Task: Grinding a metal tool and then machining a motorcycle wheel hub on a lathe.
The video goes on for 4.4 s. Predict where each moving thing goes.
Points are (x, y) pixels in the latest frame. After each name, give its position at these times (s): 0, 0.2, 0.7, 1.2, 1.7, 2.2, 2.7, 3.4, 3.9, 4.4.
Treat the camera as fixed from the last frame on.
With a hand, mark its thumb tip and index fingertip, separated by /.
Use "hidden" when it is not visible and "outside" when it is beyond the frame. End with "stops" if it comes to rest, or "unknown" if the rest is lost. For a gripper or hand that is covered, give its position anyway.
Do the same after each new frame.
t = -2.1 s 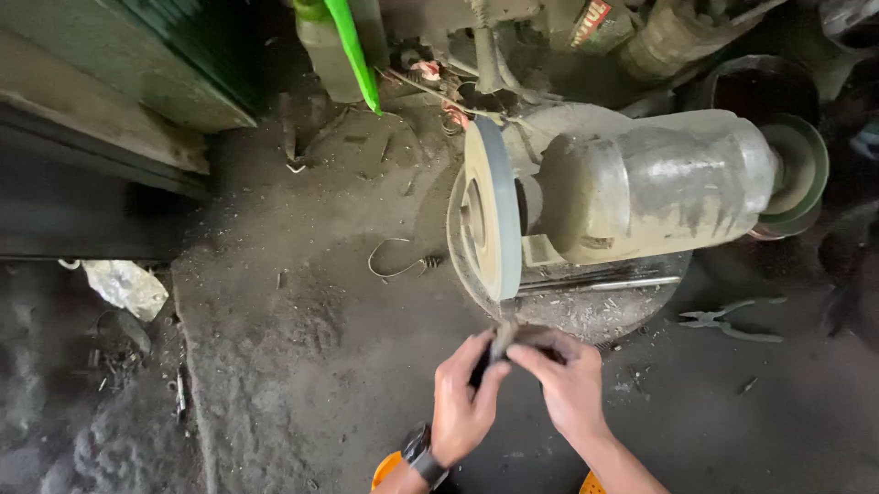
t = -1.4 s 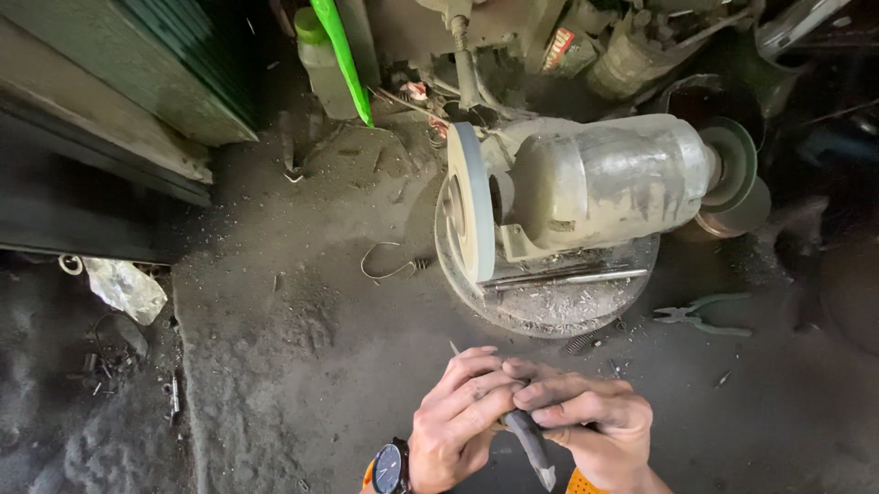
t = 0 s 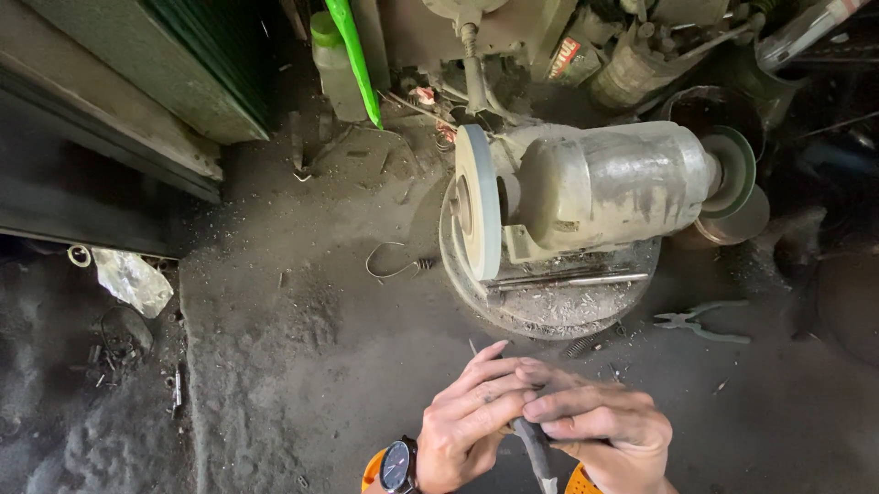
steel lathe cutting tool: (529, 434) (527, 435) (529, 442) (528, 444) (531, 426) (517, 416) (475, 346) stops
left hand: (510, 414)/(534, 398) (502, 410)/(535, 400) (509, 413)/(536, 403) (509, 415)/(536, 408) (534, 454)/(528, 398) (532, 435)/(524, 405) (480, 352)/(485, 341) (482, 353)/(484, 346) stops
right hand: (550, 443)/(548, 431) (546, 444)/(547, 437) (545, 452)/(549, 443) (548, 449)/(551, 445) (541, 437)/(550, 427) (529, 414)/(547, 405) (493, 344)/(495, 338) stops

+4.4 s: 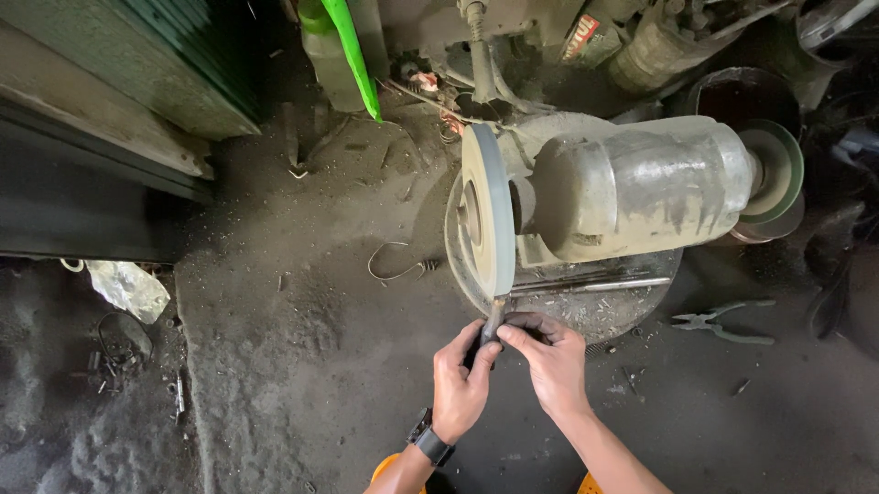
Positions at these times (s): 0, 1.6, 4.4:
steel lathe cutting tool: (486, 335) (233, 334) outside
left hand: (494, 341)/(496, 338) outside/(71, 276) unknown
right hand: (501, 331)/(504, 323) (350, 440)/(361, 360) outside

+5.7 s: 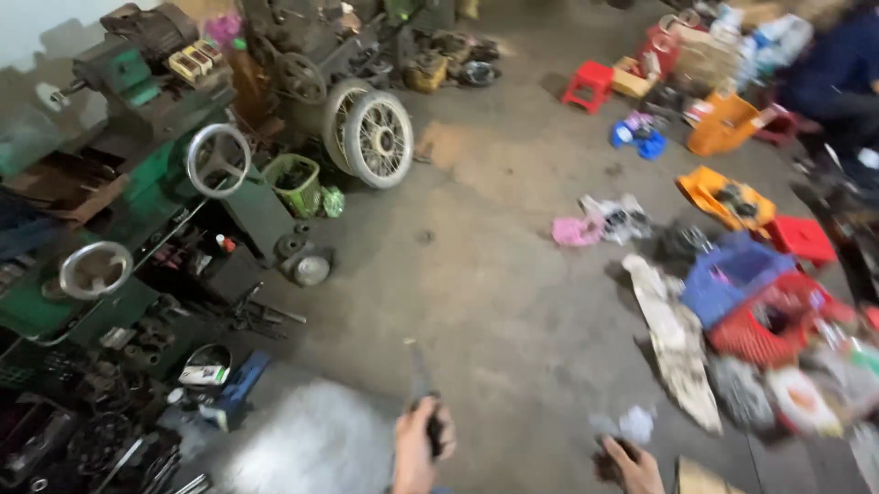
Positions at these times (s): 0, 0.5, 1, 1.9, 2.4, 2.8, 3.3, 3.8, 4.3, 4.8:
steel lathe cutting tool: (426, 398) (401, 283) (450, 118) outside outside outside outside outside outside outside
left hand: (433, 401)/(436, 413) (402, 267)/(411, 280) (442, 115)/(454, 123) outside (315, 13)/(317, 13) (259, 15)/(257, 17) outside outside outside outside

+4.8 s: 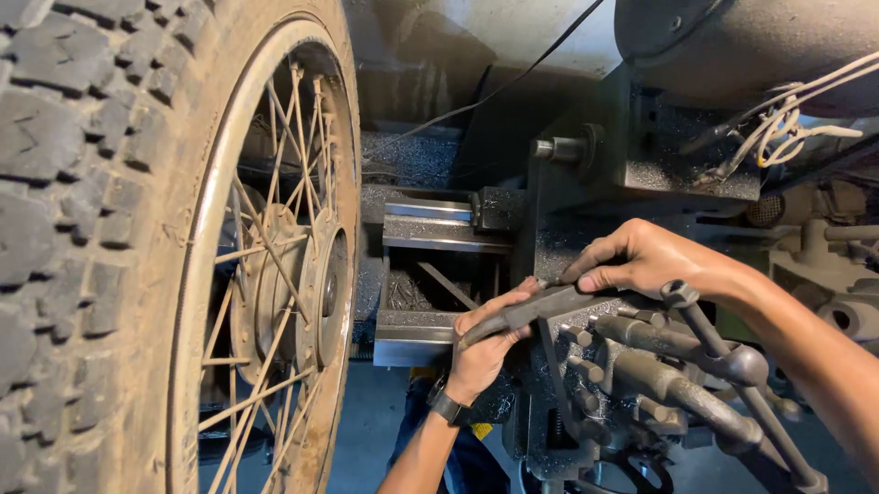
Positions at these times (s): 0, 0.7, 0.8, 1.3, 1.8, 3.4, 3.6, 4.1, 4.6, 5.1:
steel lathe cutting tool: (529, 312) (527, 313) (527, 320) (559, 374) (571, 370) (469, 194) (466, 191) (463, 192) (463, 183) (476, 188)
T-handle socket wrench: (735, 366) (735, 366) (735, 366) hidden hidden (542, 78) (577, 116) (567, 109) (568, 96) (542, 112)
left hand: (535, 329)/(528, 294) (525, 321)/(529, 296) (519, 326)/(530, 308) (524, 413)/(544, 363) (535, 411)/(557, 361) (489, 196)/(480, 170) (490, 193)/(478, 163) (490, 196)/(480, 168) (488, 189)/(479, 161) (498, 193)/(491, 165)
right hand: (581, 287)/(568, 284) (572, 284)/(583, 287) (572, 287)/(586, 293) (617, 346)/(600, 350) (628, 339)/(606, 344) (492, 109)/(472, 16) (626, 131)/(631, 28) (606, 87)/outside (550, 120)/(577, 95) (584, 111)/(529, 111)

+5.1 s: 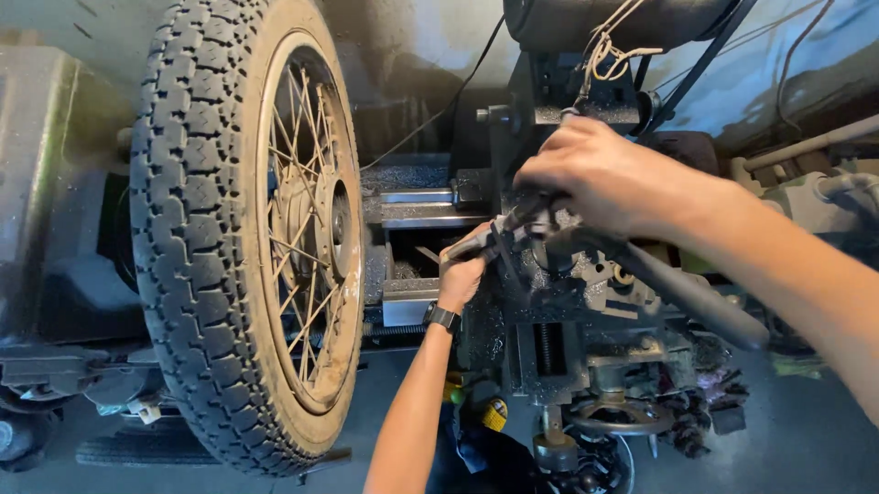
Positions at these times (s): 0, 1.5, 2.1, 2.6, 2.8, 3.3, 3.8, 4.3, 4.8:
steel lathe cutting tool: (475, 243) (481, 253) (487, 253) (474, 232) (457, 188) (432, 209) (431, 199) (424, 195) (417, 185)
T-handle socket wrench: (544, 185) (564, 223) (569, 224) (549, 188) (518, 119) (555, 119) (517, 137) (510, 116) (487, 99)
left hand: (495, 249)/(491, 224) (504, 262)/(501, 237) (503, 264)/(504, 238) (494, 233)/(491, 210) (476, 189)/(468, 194) (453, 200)/(457, 191) (452, 195)/(454, 182) (447, 189)/(446, 172) (448, 184)/(443, 165)
right hand: (577, 188)/(531, 182) (532, 264)/(547, 215) (587, 233)/(545, 240) (556, 176)/(535, 160) (512, 110)/(529, 109) (551, 132)/(515, 124) (535, 148)/(503, 160) (517, 169)/(489, 96) (471, 106)/(502, 100)

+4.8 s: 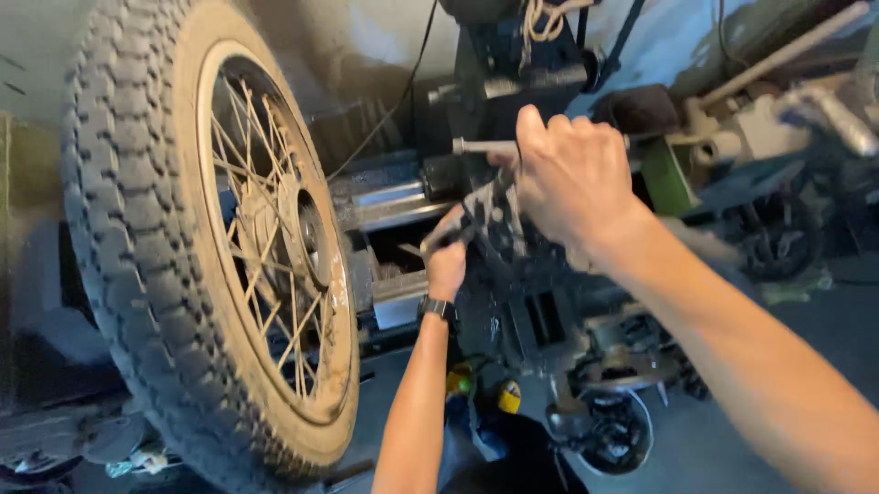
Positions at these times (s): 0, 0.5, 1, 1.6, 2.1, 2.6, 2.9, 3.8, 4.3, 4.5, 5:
steel lathe cutting tool: (452, 229) (452, 230) (463, 199) (463, 199) (463, 199) (463, 199) (463, 199) (463, 199) (463, 199) (463, 199) hidden
T-handle socket wrench: (525, 148) (533, 168) (509, 153) (479, 97) (478, 135) (526, 116) (484, 133) (506, 97) (534, 130) (529, 141) (500, 128)
left hand: (483, 221)/(476, 202) (483, 229)/(469, 207) (422, 245)/(418, 231) (392, 28)/outside (366, 137)/(384, 101) (400, 160)/(393, 142) (418, 150)/(409, 128) (454, 68)/outside (428, 142)/(430, 129) (431, 148)/(448, 153) (447, 52)/(452, 39)
right hand: (508, 157)/(541, 148) (543, 184)/(523, 178) (525, 169)/(530, 130) (501, 90)/(522, 90) (486, 151)/(485, 137) (532, 133)/(524, 123) (498, 136)/(469, 132) (527, 109)/(560, 89) (547, 145)/(526, 131) (537, 155)/(516, 145) (502, 142)/(542, 141)

